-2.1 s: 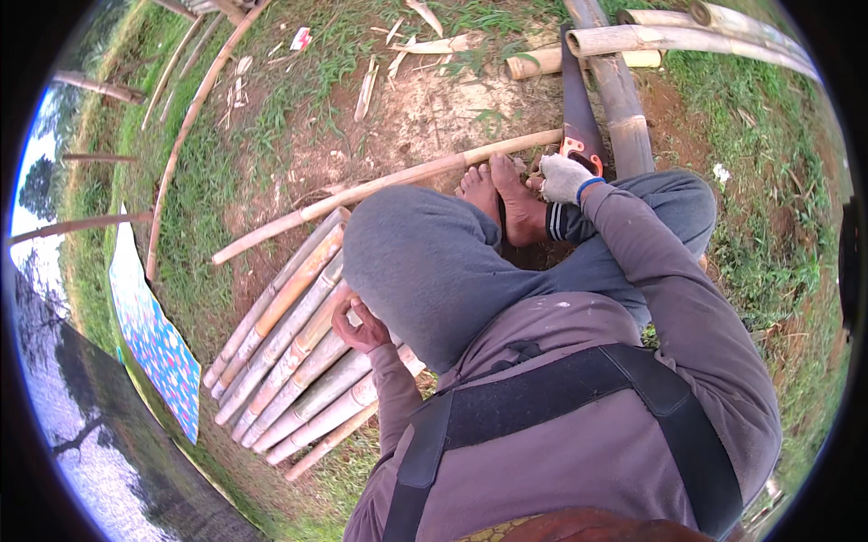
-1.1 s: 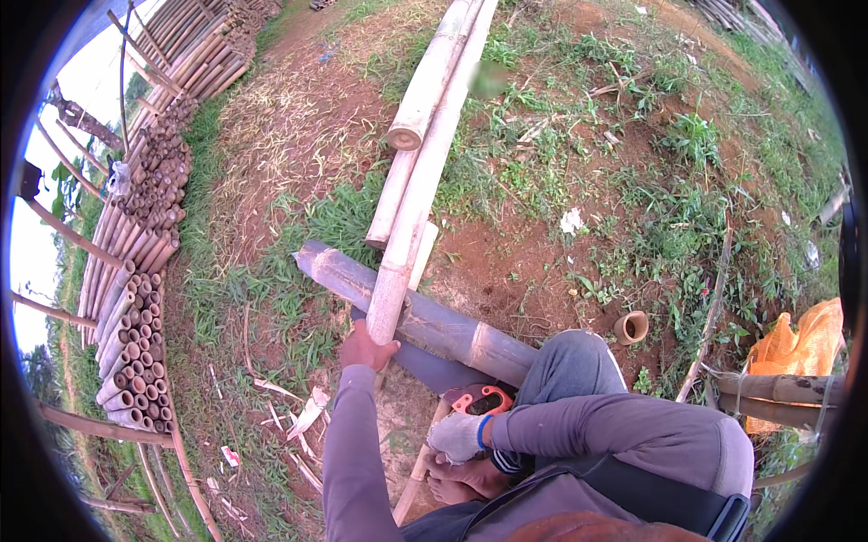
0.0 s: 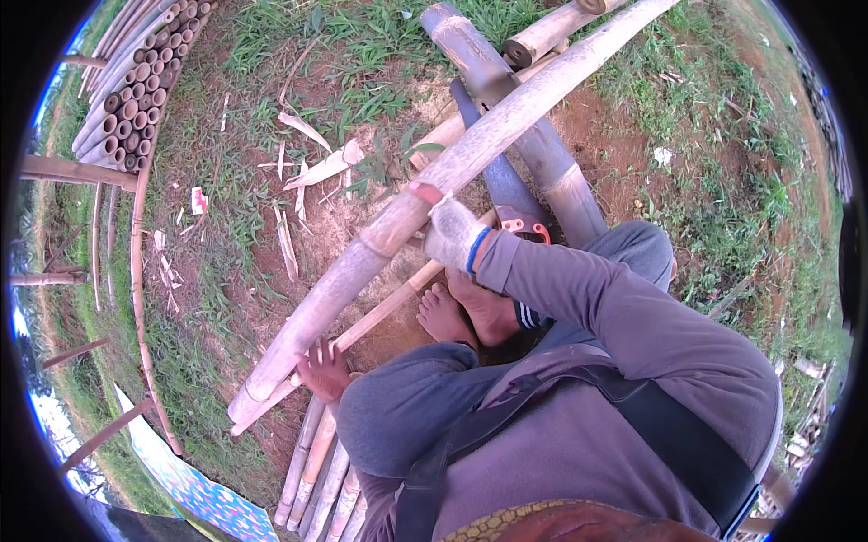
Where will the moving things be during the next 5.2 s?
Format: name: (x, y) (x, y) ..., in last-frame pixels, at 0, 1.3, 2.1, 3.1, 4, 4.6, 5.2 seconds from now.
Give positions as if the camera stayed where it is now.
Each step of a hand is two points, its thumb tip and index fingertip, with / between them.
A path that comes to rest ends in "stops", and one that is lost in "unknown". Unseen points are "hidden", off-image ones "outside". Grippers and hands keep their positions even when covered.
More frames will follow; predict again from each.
hand saw with orange handle: (510, 194) (510, 194) (510, 194) (510, 194) (520, 190) (581, 159) (530, 140)
long thick bamboo pole: (468, 157) (335, 264) (335, 264) (463, 103) (529, 89) (526, 90) (511, 99)
thin split bamboo stick: (369, 320) (323, 347) (316, 300) (333, 266) (348, 231) (379, 197) (382, 197)
left hand: (285, 361)/(284, 355) (358, 329)/(346, 323) (357, 280)/(342, 264) (413, 223)/(390, 180) (396, 217)/(373, 174) stops
right hand: (409, 184)/(400, 192) (463, 236)/(441, 229) (467, 172)/(439, 161) (440, 174)/(419, 154) (544, 275)/(547, 252) (635, 218)/(636, 197) (574, 184)/(574, 169)

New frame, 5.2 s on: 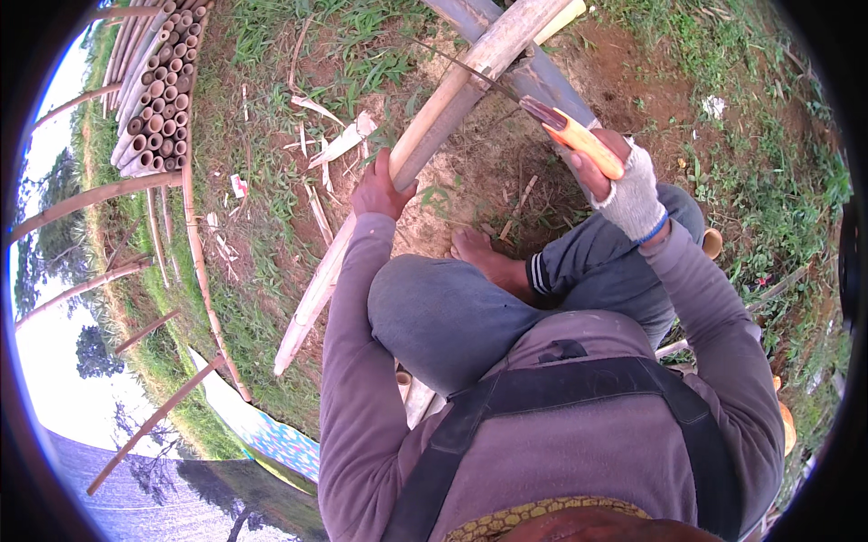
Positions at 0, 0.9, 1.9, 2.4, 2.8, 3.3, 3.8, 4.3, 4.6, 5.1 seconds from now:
hand saw with orange handle: (526, 104) (480, 89) (455, 86) (465, 94) (447, 87) (571, 154) (577, 165) (574, 163) (441, 77) (455, 76)
long thick bamboo pole: (488, 65) (472, 73) (483, 54) (483, 57) (481, 54) (478, 58) (476, 57) (476, 58) (492, 46) (494, 45)
thin split bamboo stick: (399, 165) (364, 295) stops
left hand: (413, 185)/(385, 149) (458, 225)/(438, 193) (421, 175)/(398, 141) (423, 177)/(396, 141) (436, 164)/(408, 139) (431, 166)/(407, 142) (430, 164)/(405, 140) (430, 166)/(406, 139) (433, 160)/(410, 135) (435, 160)/(409, 129)
right hand: (573, 158)/(576, 138) (539, 128)/(548, 98) (526, 114)/(525, 85) (545, 127)/(543, 100) (520, 119)/(533, 105) (633, 223)/(636, 218) (634, 239)/(645, 220) (625, 234)/(634, 221) (500, 90)/(517, 82) (509, 88)/(523, 80)

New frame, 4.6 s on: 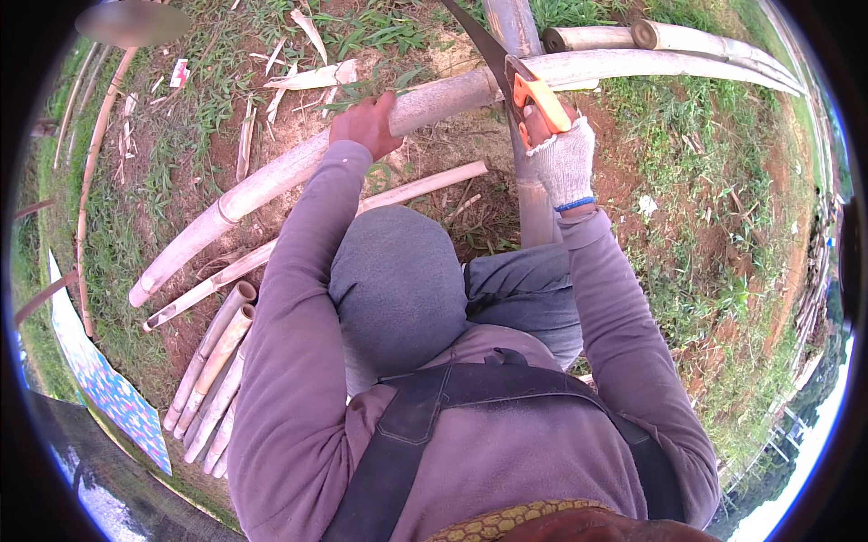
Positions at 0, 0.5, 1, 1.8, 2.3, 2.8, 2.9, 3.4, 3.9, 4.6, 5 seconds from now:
hand saw with orange handle: (505, 70) (507, 76) (510, 87) (536, 161) (529, 141) (515, 106) (545, 175) (533, 150) (515, 112) (557, 201) (520, 129)
long thick bamboo pole: (536, 73) (535, 73) (531, 72) (518, 73) (519, 73) (524, 72) (512, 72) (517, 72) (517, 72) (510, 75) (518, 73)
right hand: (524, 109)/(535, 111) (527, 112)/(537, 112) (539, 153)/(545, 145) (553, 229)/(560, 219) (552, 202)/(558, 193) (542, 164)/(545, 156) (572, 252)/(572, 243) (556, 215)/(564, 204) (539, 170)/(544, 162) (578, 266)/(580, 251) (540, 191)/(550, 181)

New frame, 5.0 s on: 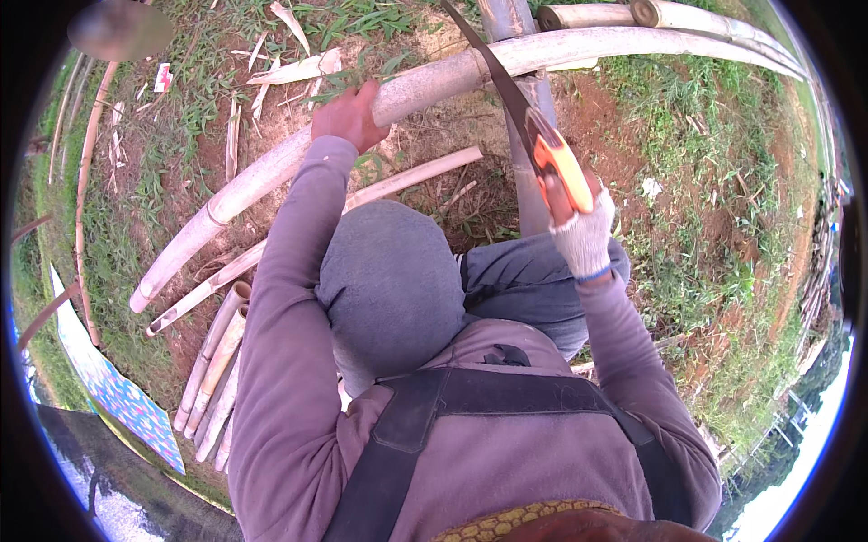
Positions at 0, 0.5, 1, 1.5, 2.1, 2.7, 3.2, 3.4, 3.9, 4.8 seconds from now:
hand saw with orange handle: (522, 115) (509, 79) (501, 59) (497, 49) (510, 93) (518, 114) (507, 86) (557, 194) (558, 196) (524, 110)
right hand: (543, 182)/(554, 171) (530, 136)/(536, 126) (520, 105)/(528, 105) (514, 93)/(524, 95) (544, 148)/(546, 155) (549, 177)/(548, 180) (534, 134)/(536, 143) (585, 261)/(581, 253) (589, 263)/(583, 257) (562, 142)/(566, 141)

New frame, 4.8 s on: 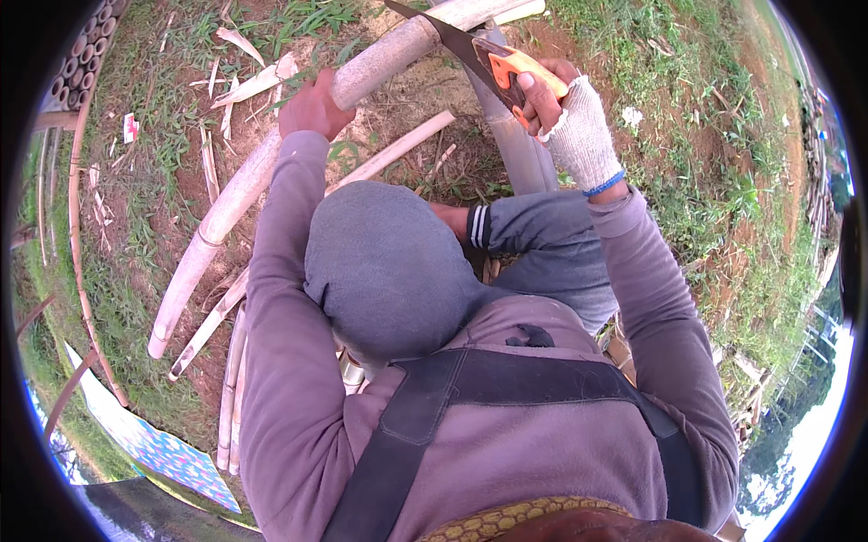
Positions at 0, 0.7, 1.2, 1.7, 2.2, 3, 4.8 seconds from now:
hand saw with orange handle: (475, 54) (449, 42) (447, 35) (448, 34) (442, 25) (505, 109) (416, 124)
long thick bamboo pole: (454, 18) (456, 24) (458, 22) (460, 21) (467, 19) (463, 26) outside
left hand: (350, 110)/(330, 74) (347, 114)/(329, 81) (348, 112)/(331, 80) (354, 115)/(336, 80) (352, 112)/(335, 76) (350, 119)/(331, 81) (351, 206)/(329, 169)
right hand: (519, 73)/(526, 75) (490, 73)/(491, 59) (483, 63)/(484, 49) (484, 62)/(485, 46) (473, 52)/(477, 38) (545, 158)/(541, 130) (434, 113)/(424, 114)

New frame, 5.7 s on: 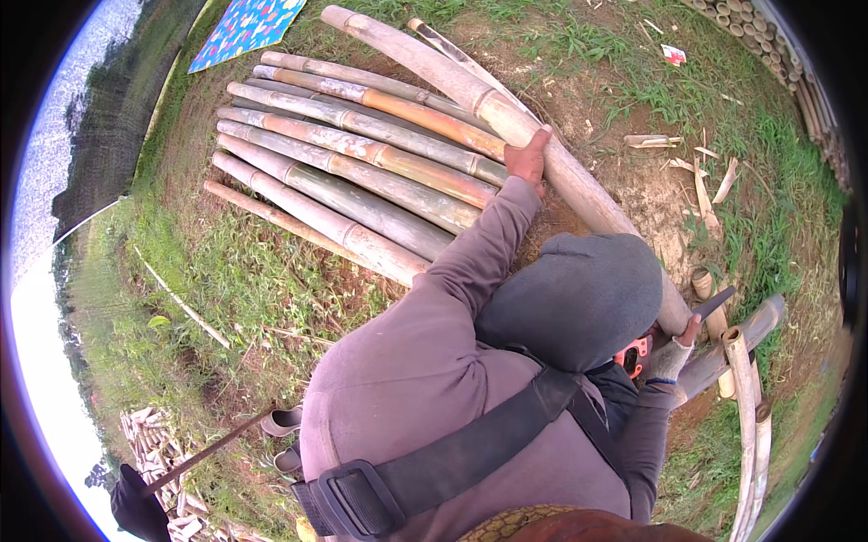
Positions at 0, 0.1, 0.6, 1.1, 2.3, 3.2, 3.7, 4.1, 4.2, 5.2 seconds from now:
short thick bamboo section: (532, 140) (498, 132) (410, 110) (561, 235) (561, 235) (561, 235) (561, 235) (561, 235) (561, 235) hidden
left hand: (543, 126)/(529, 131) (494, 103)/(479, 115) (464, 116)/(446, 108) (516, 112)/(511, 86) (639, 235)/(647, 186) (647, 279)/(660, 252) unknown
right hand: (696, 317)/(674, 306) (691, 272)/(663, 261) (607, 268)/(615, 252) (642, 373)/(651, 369) (645, 358)/(649, 356) (638, 351)/(641, 351) (665, 378)/(671, 374) unknown

